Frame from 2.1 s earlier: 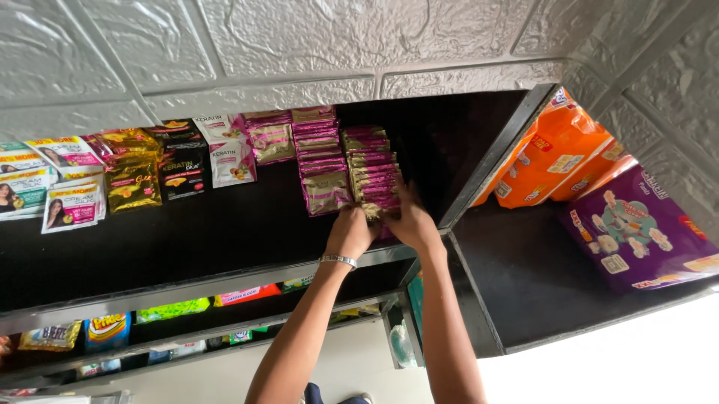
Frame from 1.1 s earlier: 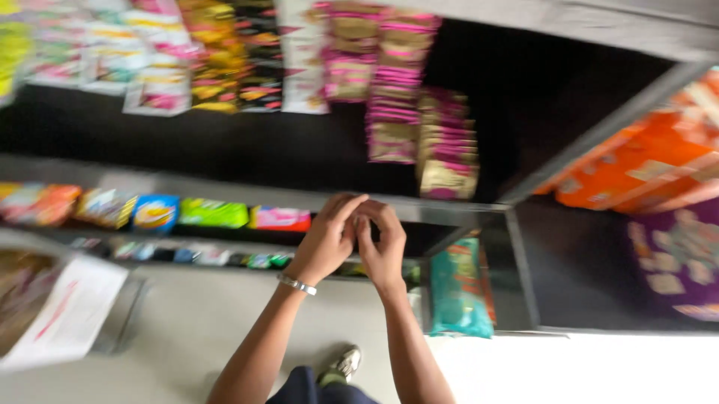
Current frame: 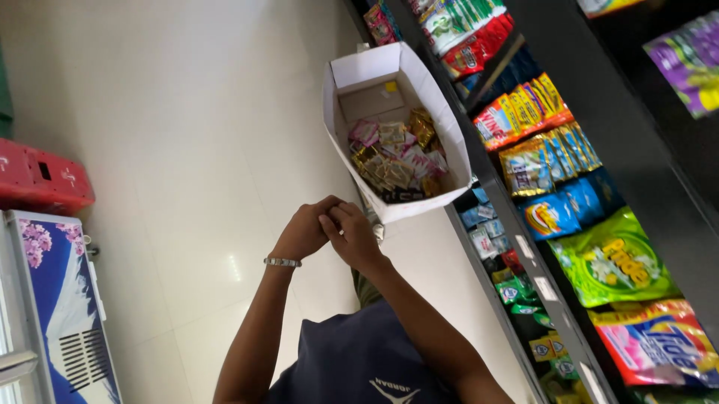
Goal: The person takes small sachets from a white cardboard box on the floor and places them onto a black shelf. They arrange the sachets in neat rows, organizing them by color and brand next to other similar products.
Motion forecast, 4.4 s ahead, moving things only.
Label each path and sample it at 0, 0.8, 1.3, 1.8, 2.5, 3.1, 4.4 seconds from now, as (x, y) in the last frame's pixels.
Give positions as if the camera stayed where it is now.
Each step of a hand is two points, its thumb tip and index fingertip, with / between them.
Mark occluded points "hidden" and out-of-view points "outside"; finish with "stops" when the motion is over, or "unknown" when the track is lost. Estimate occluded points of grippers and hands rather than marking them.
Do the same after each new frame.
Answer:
pink-edged gold sachet: (364, 132) (364, 132) (359, 128) (362, 127) (403, 186) (470, 373) outside
left hand: (335, 223)/(342, 207) (331, 71)/(337, 72) (326, 96)/(329, 94) (328, 89)/(332, 90) (390, 175)/(394, 177) (463, 362)/(528, 359) outside
right hand: (322, 215)/(325, 216) (360, 135)/(361, 139) (350, 129)/(360, 125) (349, 119)/(354, 124) (395, 186)/(415, 191) (455, 379)/(470, 386) outside

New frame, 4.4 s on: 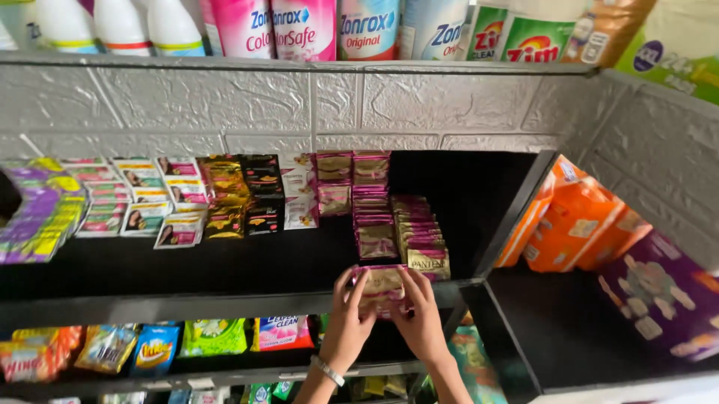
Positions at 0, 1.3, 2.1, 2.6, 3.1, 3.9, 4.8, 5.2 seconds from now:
pink-edged gold sachet: (380, 290) (368, 243) stops
left hand: (374, 305)/(365, 268) (360, 241)/(354, 236) (353, 242)/(356, 239) (309, 314)/(308, 293) outside outside outside outside
right hand: (390, 307)/(398, 264) (380, 247)/(379, 247) (370, 258)/(372, 243) (313, 328)/(310, 313) outside outside outside outside

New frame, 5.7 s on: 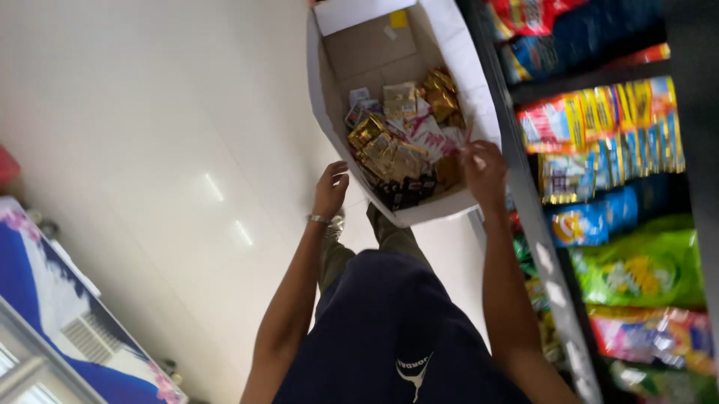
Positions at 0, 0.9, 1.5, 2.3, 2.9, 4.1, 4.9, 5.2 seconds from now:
pink-edged gold sachet: (467, 140) outside outside outside outside outside stops
left hand: (351, 173)/(348, 160) outside outside outside outside outside outside (399, 358)/(394, 331)
right hand: (465, 151)/(465, 146) outside outside outside outside outside outside (440, 290)/(439, 281)

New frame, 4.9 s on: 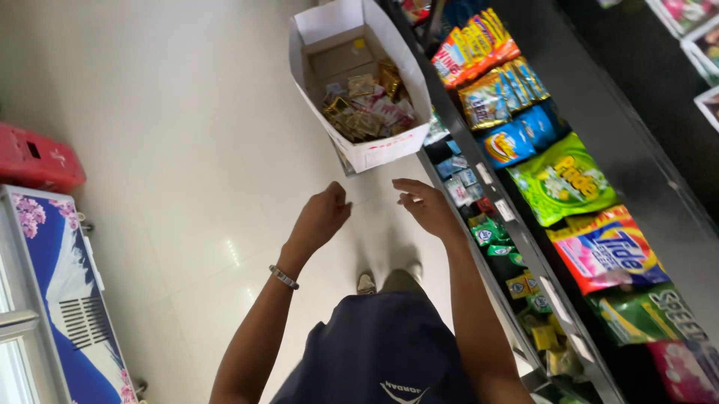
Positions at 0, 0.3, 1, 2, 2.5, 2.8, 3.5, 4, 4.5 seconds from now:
yellow-edged gold sachet: hidden hidden (360, 121) (350, 126) (486, 276) (670, 379) outside outside outside
left hand: (355, 207)/(342, 204) (321, 141)/(319, 123) (324, 108)/(325, 91) (350, 106)/(345, 107) (478, 262)/(494, 247) (657, 360)/(674, 347) outside outside outside
right hand: (401, 197)/(394, 186) (372, 141)/(372, 137) (353, 140)/(356, 131) (365, 125)/(374, 120) (481, 286)/(532, 285) (675, 400)/outside outside outside outside

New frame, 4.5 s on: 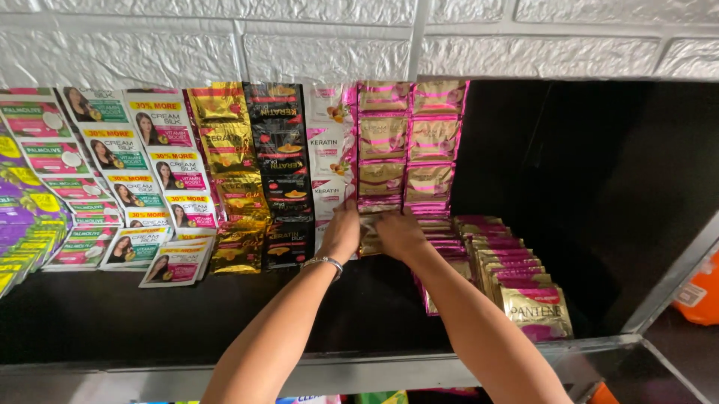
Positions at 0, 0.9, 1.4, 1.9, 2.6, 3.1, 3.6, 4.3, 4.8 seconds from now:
yellow-edged gold sachet: (370, 235) (370, 231) hidden hidden hidden hidden hidden (404, 235) (404, 235)
yellow-edged gold sachet: hidden hidden hidden hidden outside outside outside (390, 320) (405, 204)
left hand: (353, 217)/(354, 210) (353, 220)/(354, 226) (323, 299)/(319, 288) outside outside outside outside (373, 313)/(363, 304) (382, 199)/(378, 196)
right hand: (385, 239)/(382, 229) (377, 241)/(374, 231) (339, 251)/(342, 240) outside outside outside outside (434, 318)/(443, 263) (423, 198)/(425, 167)

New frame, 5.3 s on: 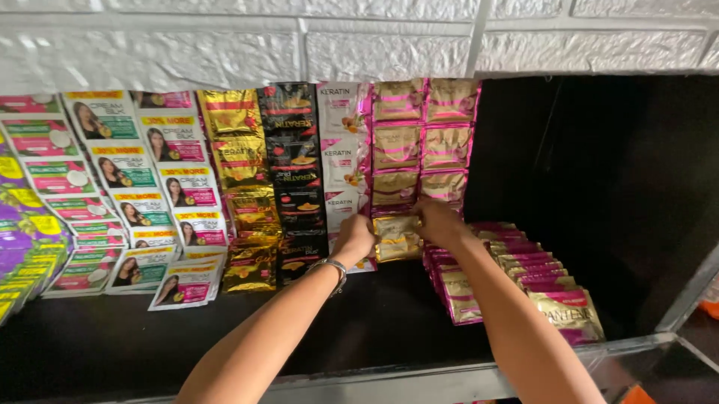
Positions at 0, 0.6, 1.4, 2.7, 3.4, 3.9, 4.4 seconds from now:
yellow-edged gold sachet: hidden hidden hidden outside outside (448, 370) (418, 219)
left hand: (379, 237)/(374, 236) (378, 244)/(366, 235) outside outside outside (404, 395)/outside (395, 222)/(392, 226)
right hand: (413, 228)/(413, 210) (408, 248)/(408, 211) outside outside outside (494, 362)/(492, 349) (444, 210)/(451, 206)

